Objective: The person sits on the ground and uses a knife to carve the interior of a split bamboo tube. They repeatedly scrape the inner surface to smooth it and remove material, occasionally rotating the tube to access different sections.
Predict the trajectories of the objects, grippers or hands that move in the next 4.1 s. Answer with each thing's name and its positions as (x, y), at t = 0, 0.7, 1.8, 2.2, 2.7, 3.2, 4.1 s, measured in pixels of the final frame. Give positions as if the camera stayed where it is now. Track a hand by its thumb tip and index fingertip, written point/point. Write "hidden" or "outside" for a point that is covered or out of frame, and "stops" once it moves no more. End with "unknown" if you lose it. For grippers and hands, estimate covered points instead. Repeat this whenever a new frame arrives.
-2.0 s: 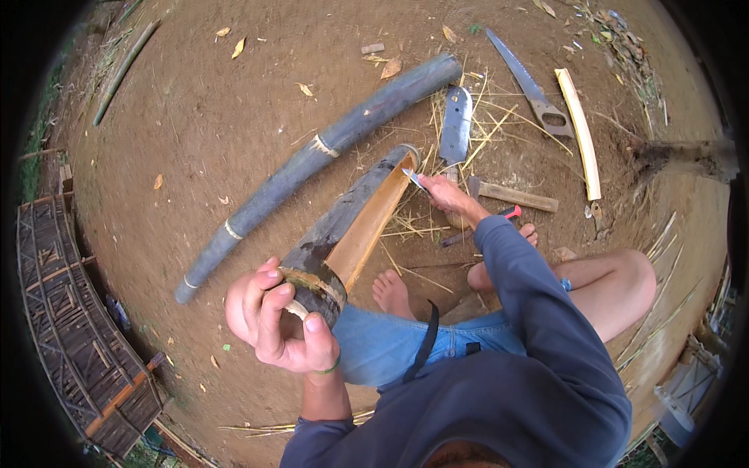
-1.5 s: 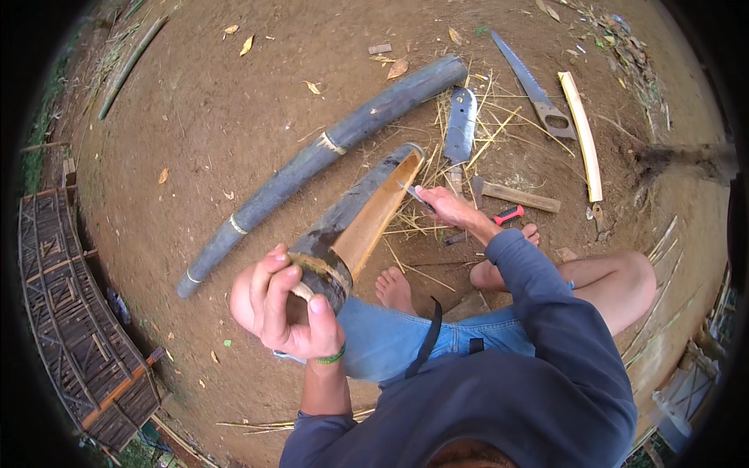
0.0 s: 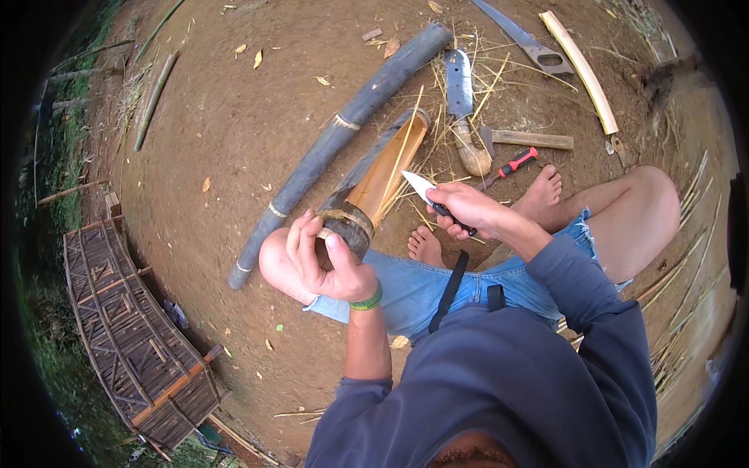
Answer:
split bamboo tube: (372, 185) (369, 182) (354, 194) (365, 176) (349, 179) (379, 114) (410, 131)
small knife with black handle: (433, 199) (397, 240) (385, 237) (404, 230) (374, 214) (406, 150) (439, 192)
left hand: (331, 236)/(317, 216) (324, 235)/(312, 214) (318, 246)/(306, 230) (359, 226)/(342, 211) (319, 202)/(304, 193) (336, 89)/(322, 84) (396, 168)/(379, 149)
right hand: (427, 196)/(432, 215) (399, 238)/(417, 255) (394, 247)/(407, 241) (409, 240)/(422, 235) (380, 225)/(396, 217) (402, 155)/(406, 164) (445, 205)/(454, 194)

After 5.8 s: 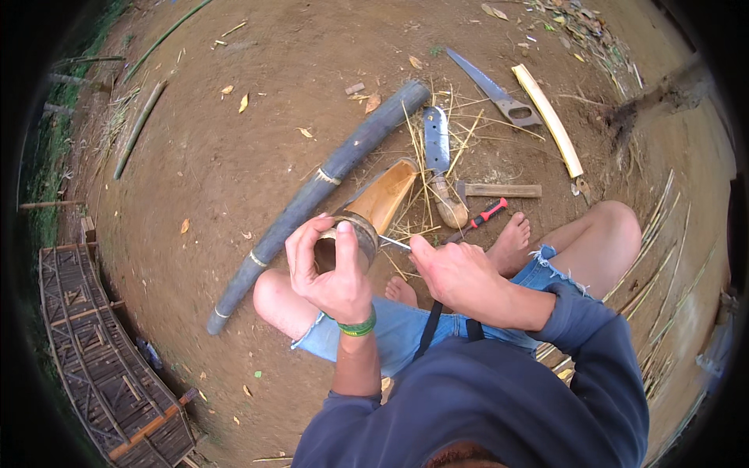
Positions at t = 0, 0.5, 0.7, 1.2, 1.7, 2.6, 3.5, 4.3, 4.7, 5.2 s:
split bamboo tube: (372, 211) (355, 222) (369, 236) (354, 238) (365, 228) (363, 221) (367, 224) (366, 225) (365, 226) (371, 220)
small knife with black handle: (406, 246) (379, 241) (407, 254) (390, 245) (405, 252) (412, 230) (435, 177) (425, 182) (421, 182) (428, 176)
left hand: (341, 226)/(328, 219) (314, 233)/(306, 231) (357, 246)/(341, 240) (344, 248)/(330, 244) (349, 238)/(333, 235) (350, 233)/(332, 230) (354, 259)/(333, 252) unknown
right hand: (421, 282)/(429, 253) (403, 254)/(405, 246) (427, 270)/(428, 260) (429, 259)/(422, 247) (409, 267)/(422, 263) (420, 244)/(430, 241) (433, 172)/(436, 178) (423, 177)/(433, 183) (421, 178)/(434, 183) (428, 173)/(440, 175)

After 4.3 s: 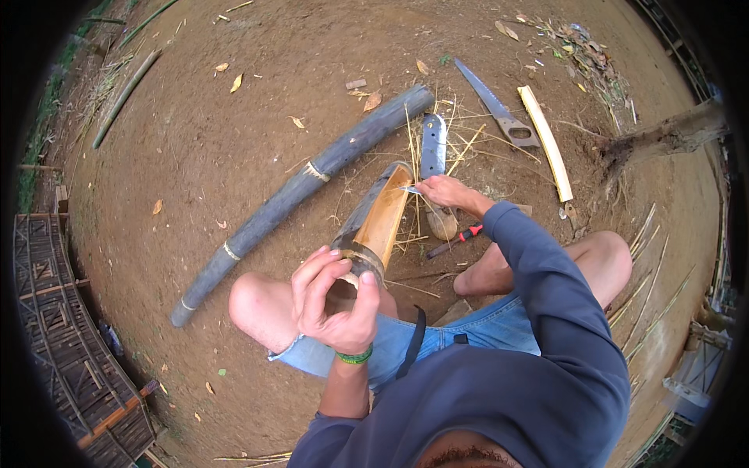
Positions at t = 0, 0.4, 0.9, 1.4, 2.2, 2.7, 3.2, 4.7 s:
split bamboo tube: (374, 233) (373, 233) (379, 227) (380, 236) (387, 234) (370, 224) (387, 225) (375, 207)
small knife with black handle: (417, 191) (415, 190) (420, 185) (415, 206) (412, 277) (418, 201) (422, 233) (411, 204)
right hand: (416, 186)/(424, 193) (416, 186)/(427, 193) (421, 182)/(432, 186) (416, 198)/(433, 204) (417, 257)/(431, 268) (422, 206)/(428, 201) (451, 247)/(444, 234) (420, 215)/(424, 208)

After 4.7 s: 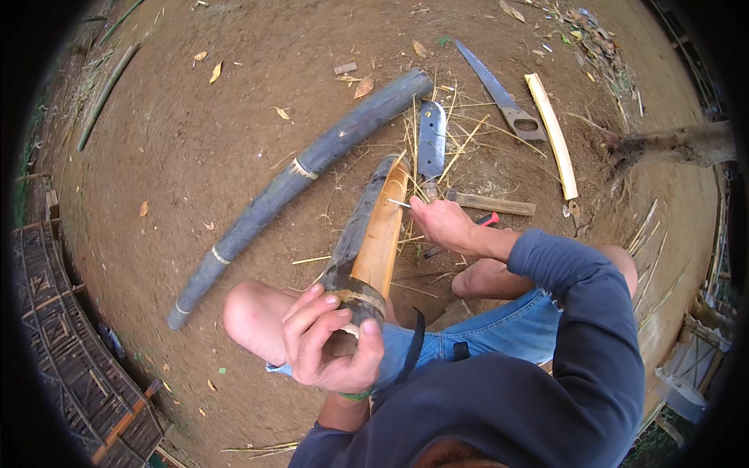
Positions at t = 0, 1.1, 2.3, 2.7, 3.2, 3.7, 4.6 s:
split bamboo tube: (367, 240) (370, 243) (378, 217) (355, 229) (346, 218) (353, 207) (344, 218)
small knife with black handle: (407, 206) (399, 255) (409, 169) (423, 171) (416, 183) (414, 175) (414, 191)
left hand: (371, 320)/(344, 313) (333, 275)/(318, 265) (328, 241)/(310, 234) (292, 256)/(272, 237) (307, 284)/(288, 265) (304, 257)/(282, 235) (305, 296)/(283, 277)
right hand: (417, 218)/(422, 211) (406, 261)/(417, 255) (412, 180)/(417, 176) (426, 174)/(428, 170) (418, 188)/(424, 186) (409, 182)/(413, 186) (415, 195)/(421, 197)

